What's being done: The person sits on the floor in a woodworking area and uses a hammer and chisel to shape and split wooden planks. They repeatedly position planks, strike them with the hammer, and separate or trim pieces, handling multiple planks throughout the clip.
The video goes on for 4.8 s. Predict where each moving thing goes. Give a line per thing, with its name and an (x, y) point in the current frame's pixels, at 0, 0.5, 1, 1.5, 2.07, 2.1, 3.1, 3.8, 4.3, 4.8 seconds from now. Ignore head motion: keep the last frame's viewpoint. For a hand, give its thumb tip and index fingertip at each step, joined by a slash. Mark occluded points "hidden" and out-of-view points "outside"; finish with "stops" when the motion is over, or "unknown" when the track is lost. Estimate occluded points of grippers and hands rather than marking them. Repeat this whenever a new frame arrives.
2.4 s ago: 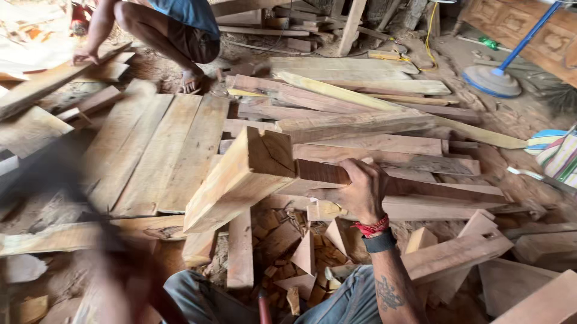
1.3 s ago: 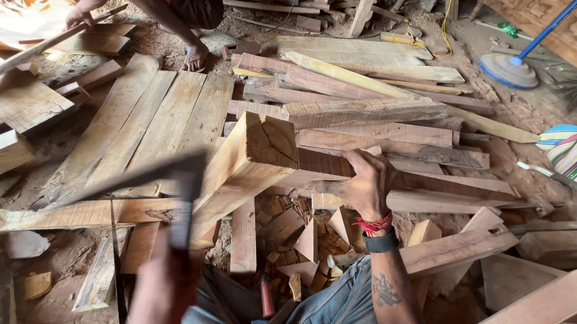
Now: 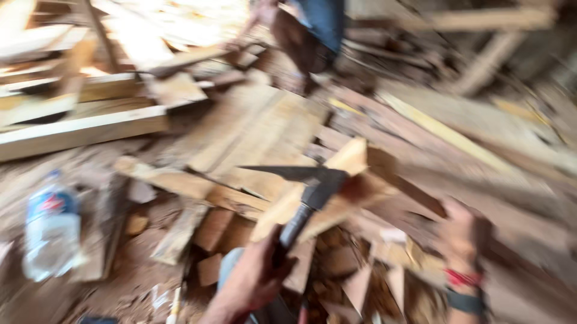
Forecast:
adze with long dark handle: (305, 207) (243, 241) (217, 280) (238, 260) (268, 254) (267, 253) (248, 241) (244, 253) stops
L-shaped wooden frame of post and rail: (361, 176) (356, 203) (320, 236) (311, 244) (309, 247) (309, 246) (312, 241) stops
left hand: (291, 263)/(283, 242) (244, 287)/(235, 256) outside/(210, 301) (243, 281)/(235, 281) (274, 270)/(265, 264) (274, 269)/(265, 262) (262, 238)/(252, 238) (238, 277)/(236, 268) outside outside
right hand: (401, 210)/(431, 196) (411, 221)/(430, 228) (350, 232)/(365, 244) (340, 240)/(360, 255) (338, 244)/(358, 258) (338, 244)/(357, 259) (342, 240)/(361, 256) (359, 231)/(370, 237) (370, 239)/(376, 224) (369, 238)/(376, 223)

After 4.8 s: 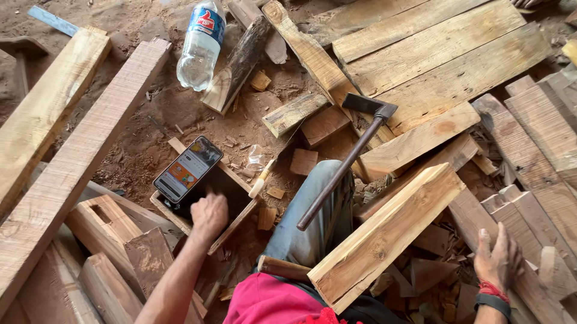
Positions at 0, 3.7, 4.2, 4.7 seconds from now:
right hand: (482, 230)/(503, 222) (470, 223)/(498, 215) (457, 251)/(442, 224) (426, 279)/(412, 260)

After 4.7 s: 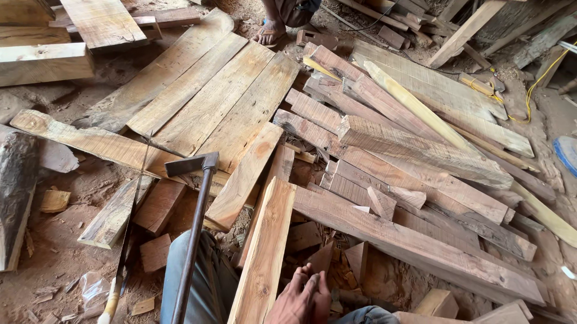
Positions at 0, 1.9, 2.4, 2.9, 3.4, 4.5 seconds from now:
small metal nail: hidden hidden (282, 258) (297, 249) (314, 241) hidden
right hand: (325, 271)/(308, 265) (316, 276)/(310, 275) (292, 274)/(285, 266) (296, 250)/(294, 251) (319, 239)/(317, 237) outside/(278, 317)

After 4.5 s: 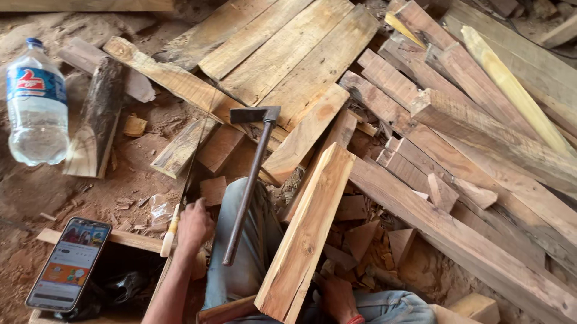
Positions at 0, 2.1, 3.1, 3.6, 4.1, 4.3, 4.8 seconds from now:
hammer with wooden handle: hidden (405, 256) (286, 235) (265, 242) (264, 243) (263, 231) (297, 188)
small metal nail: hidden hidden hidden hidden (355, 158) (346, 161) (338, 166)
small metal nail: hidden hidden hidden hidden (364, 168) (357, 172) (349, 177)
right hand: (317, 292)/(310, 273) (440, 284)/(451, 275) (343, 226)/(345, 221) (374, 190)/(370, 186) (353, 158)/(356, 156) (346, 164)/(347, 161) (337, 165)/(338, 164)

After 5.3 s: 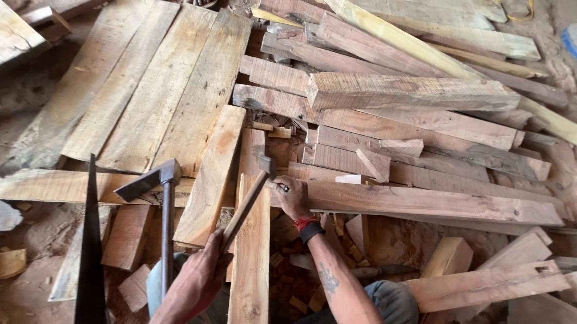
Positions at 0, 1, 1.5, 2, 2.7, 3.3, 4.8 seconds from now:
hammer with wooden handle: (243, 209) (239, 195) (238, 203) (239, 190) (234, 203) (237, 210) (213, 173)
left hand: (229, 254)/(223, 229) (223, 239)/(217, 230) (220, 240)/(210, 240) (219, 237)/(209, 229) (220, 251)/(213, 241) (216, 248)/(214, 233) (190, 252)/(185, 250)
right hand: (268, 182)/(270, 178) (270, 183)/(270, 177) (291, 173)/(291, 155) (292, 172)/(294, 151) (291, 168)/(295, 148) (291, 167)/(295, 148) (295, 166)/(300, 147)

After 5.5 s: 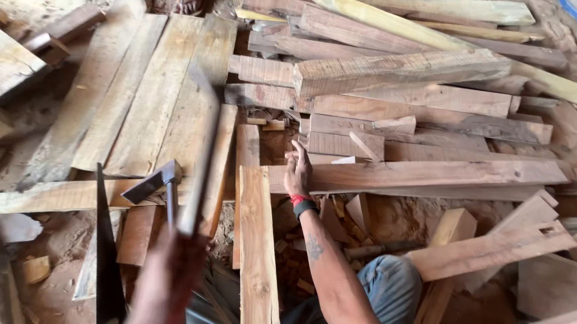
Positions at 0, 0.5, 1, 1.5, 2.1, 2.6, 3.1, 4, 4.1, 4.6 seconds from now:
hammer with wooden handle: (203, 162) (242, 217) (128, 158) (214, 132) (242, 239) (249, 242) (251, 243) (247, 219) (249, 198) (255, 179)
small metal nail: hidden hidden hidden hidden hidden (305, 173) (280, 175) (279, 171) (278, 170) (275, 174)
left hand: (199, 246)/(190, 248) (226, 259)/(219, 253) (215, 229)/(209, 221) (214, 235)/(202, 221) (233, 293)/(224, 294) (248, 294)/(237, 285) (249, 295)/(241, 286) (247, 272)/(238, 263) (248, 256)/(238, 249) (246, 250)/(235, 240)
right hand: (293, 153)/(294, 137) (292, 152)/(296, 137) (296, 155)/(298, 138) (296, 156)/(298, 138) (300, 149)/(304, 139) (310, 159)/(308, 157) (286, 178)/(288, 174) (284, 168)/(280, 167) (279, 174)/(282, 169) (275, 179)/(278, 173)

